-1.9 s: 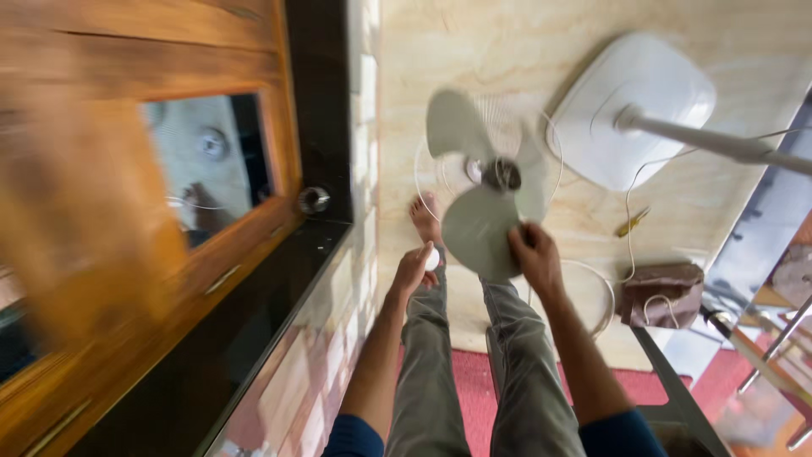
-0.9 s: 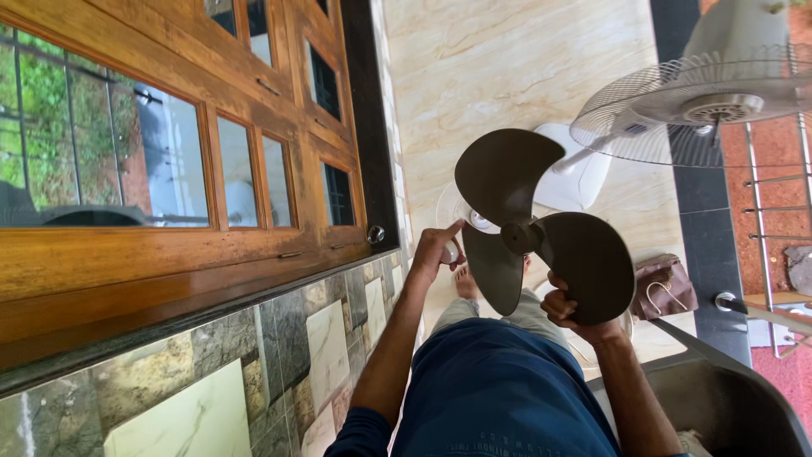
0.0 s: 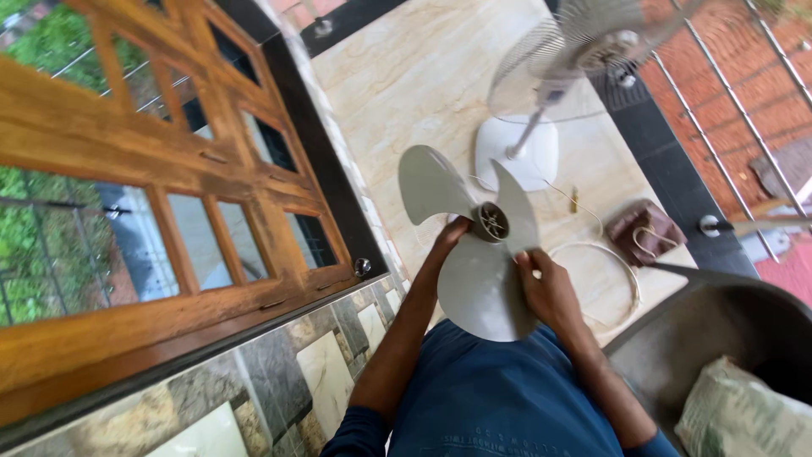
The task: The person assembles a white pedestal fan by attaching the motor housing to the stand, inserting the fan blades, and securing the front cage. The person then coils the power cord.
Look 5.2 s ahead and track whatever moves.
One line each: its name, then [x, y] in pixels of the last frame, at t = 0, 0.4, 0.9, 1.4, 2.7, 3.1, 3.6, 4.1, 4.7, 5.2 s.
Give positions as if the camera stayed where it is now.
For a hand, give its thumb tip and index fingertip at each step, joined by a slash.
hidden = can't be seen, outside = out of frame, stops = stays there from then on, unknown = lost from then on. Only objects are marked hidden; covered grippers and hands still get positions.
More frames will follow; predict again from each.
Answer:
grey three-blade fan propeller: [488, 223] [446, 218] [436, 216] [449, 216] [446, 185] [465, 174] [466, 170] [466, 196] [463, 244] [499, 221]
left hand: [465, 217]/[479, 216] [434, 219]/[441, 207] [434, 233]/[434, 217] [446, 217]/[445, 195] [454, 179]/[464, 162] [466, 174]/[480, 161] [467, 169]/[483, 157] [456, 200]/[471, 189] [446, 252]/[461, 243] [475, 222]/[495, 220]
right hand: [519, 258]/[521, 258] [459, 329]/[454, 292] [580, 263]/[566, 275] [587, 207]/[578, 199] [534, 270]/[524, 271] [529, 286]/[520, 288] [525, 286]/[519, 289] [542, 290]/[535, 290] [575, 263]/[564, 262] [557, 252]/[552, 237]

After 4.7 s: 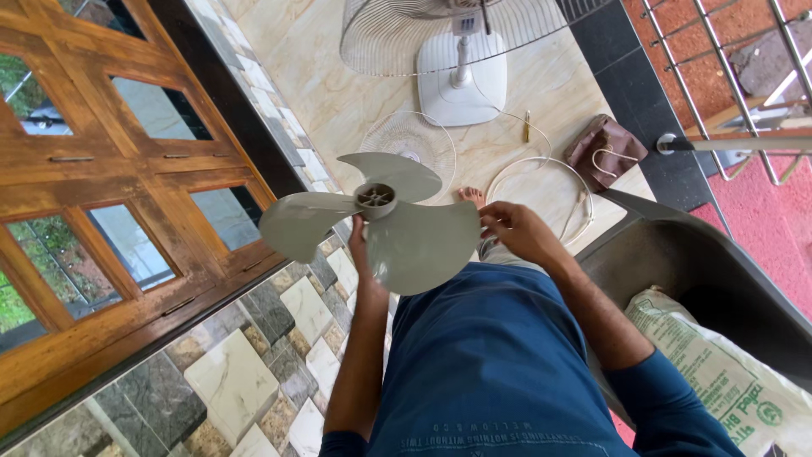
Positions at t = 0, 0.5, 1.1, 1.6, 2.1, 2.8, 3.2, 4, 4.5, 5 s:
grey three-blade fan propeller: [376, 203] [411, 176] [463, 152] [455, 95] [476, 78] [462, 90] [462, 85] [452, 49] [441, 21] [447, 34]
small round white blade cap: hidden hidden [440, 207] [378, 176] [354, 156] [352, 149] [326, 128] [291, 93] [295, 84] [316, 51]
left hand: [358, 214]/[374, 201] [386, 179]/[408, 175] [443, 165]/[441, 153] [393, 146]/[401, 148] [357, 119]/[369, 126] [362, 118]/[372, 114] [321, 81]/[343, 92] [255, 60]/[297, 73] [276, 29]/[291, 26] [317, 7]/outside
right hand: [486, 220]/[477, 218] [470, 208]/[467, 192] [467, 160]/[457, 144] [456, 131]/[445, 109] [479, 106]/[470, 93] [453, 100]/[455, 95] [445, 98]/[475, 61] [431, 71]/[467, 26] [415, 44]/[452, 5] [425, 56]/[455, 16]

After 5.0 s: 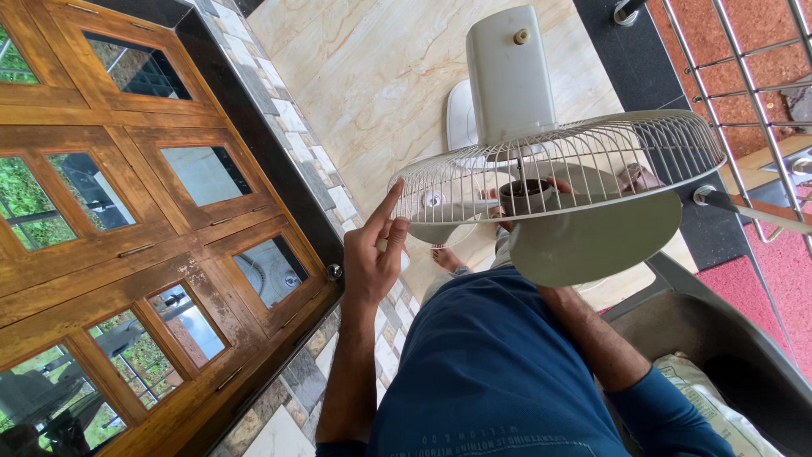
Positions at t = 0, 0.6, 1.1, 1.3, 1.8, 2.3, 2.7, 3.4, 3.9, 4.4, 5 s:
grey three-blade fan propeller: [528, 199] [518, 208] [503, 220] [505, 220] [514, 200] [515, 198] [516, 198] [513, 197] [520, 204] [520, 249] [503, 272]
small round white blade cap: [401, 260] hidden hidden hidden hidden hidden hidden hidden hidden [385, 287] hidden
left hand: [405, 219]/[396, 181] [416, 230]/[403, 187] [416, 230]/[409, 192] [411, 231]/[411, 192] [412, 230]/[414, 190] [411, 229]/[410, 187] [408, 227]/[407, 187] [414, 228]/[412, 188] [417, 235]/[401, 185] [378, 258]/[360, 224] [385, 298]/[382, 286]
right hand: [502, 218]/[538, 182] [521, 199]/[547, 172] [517, 199]/[553, 172] [509, 202]/[529, 179] [529, 185]/[525, 182] [536, 183]/[517, 179] [542, 194]/[526, 190] [548, 182]/[523, 187] [560, 171]/[522, 183] [529, 189]/[556, 174] [557, 184]/[541, 180]

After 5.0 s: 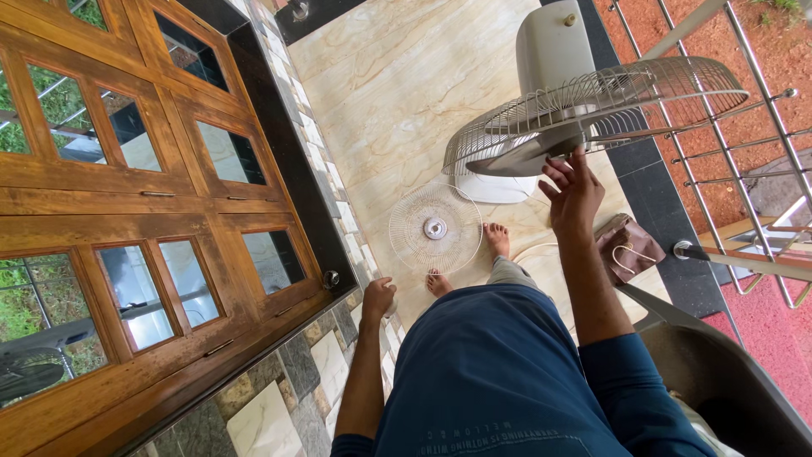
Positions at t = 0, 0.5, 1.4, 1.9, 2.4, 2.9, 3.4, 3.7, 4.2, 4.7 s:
small round white blade cap: hidden hidden [423, 264] [397, 267] [388, 269] [411, 271] [475, 254] [512, 241] [552, 223] [549, 221]
left hand: [394, 283]/[391, 274] [387, 294]/[385, 287] [406, 231]/[437, 240] [377, 241]/[407, 243] [365, 250]/[388, 247] [390, 252]/[412, 249] [474, 258]/[476, 242] [507, 248]/[507, 228] [527, 208]/[503, 169] [532, 204]/[518, 165]
right hand: [581, 152]/[564, 156] [593, 142]/[561, 150] [515, 237]/[517, 232] [500, 250]/[500, 242] [501, 290]/[502, 284] [508, 278]/[508, 273] [504, 270]/[501, 243] [509, 261]/[513, 218] [539, 240]/[558, 207] [536, 236]/[555, 207]

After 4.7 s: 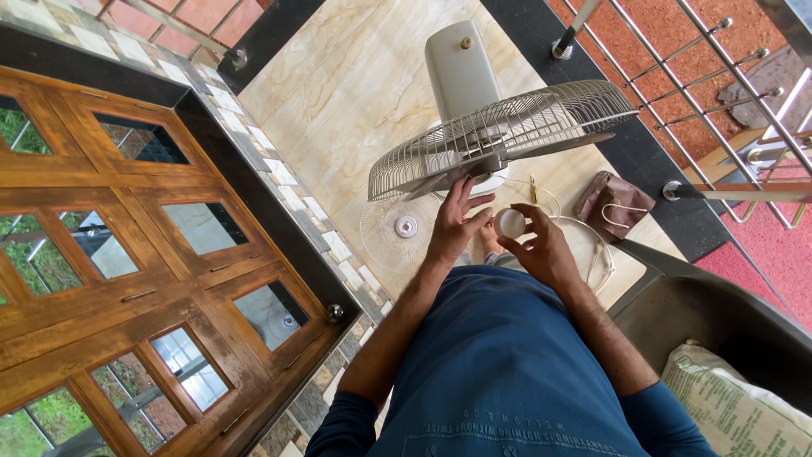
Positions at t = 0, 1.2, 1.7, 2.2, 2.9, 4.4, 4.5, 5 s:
small round white blade cap: [510, 223] [515, 207] [513, 205] [513, 197] [500, 196] [512, 202] [510, 205] [505, 209]
left hand: [489, 211]/[468, 172] [400, 126]/[416, 104] [473, 83]/[451, 21] [468, 122]/[448, 17] [476, 123]/[454, 16] [455, 115]/[443, 8] stops
right hand: [501, 241]/[513, 207] [527, 217]/[522, 188] [506, 221]/[517, 186] [521, 205]/[521, 182] [485, 208]/[514, 179] [495, 210]/[528, 193] [493, 211]/[524, 194] [489, 216]/[519, 198]

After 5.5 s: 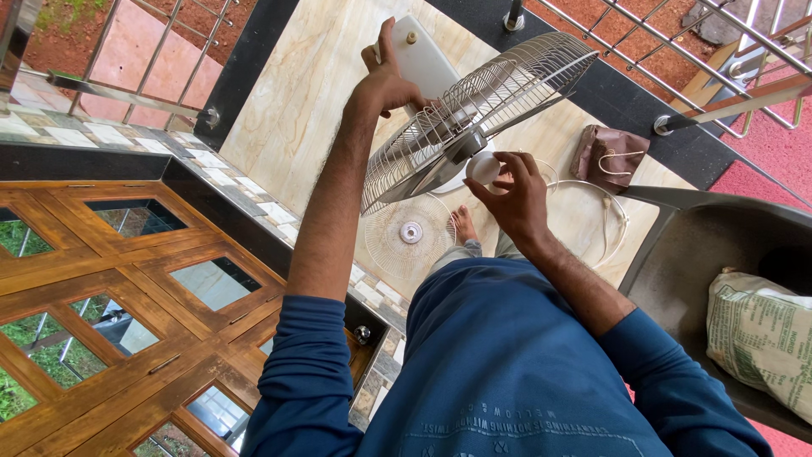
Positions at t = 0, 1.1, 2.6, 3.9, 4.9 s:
left hand: [427, 109]/[381, 13] [436, 112]/[382, 17] [440, 123]/[382, 39] [435, 125]/[376, 40] [432, 123]/[375, 41]
right hand: [470, 183]/[492, 154] [483, 186]/[488, 162] [489, 176]/[481, 177] [469, 184]/[484, 164] [453, 211]/[449, 201]

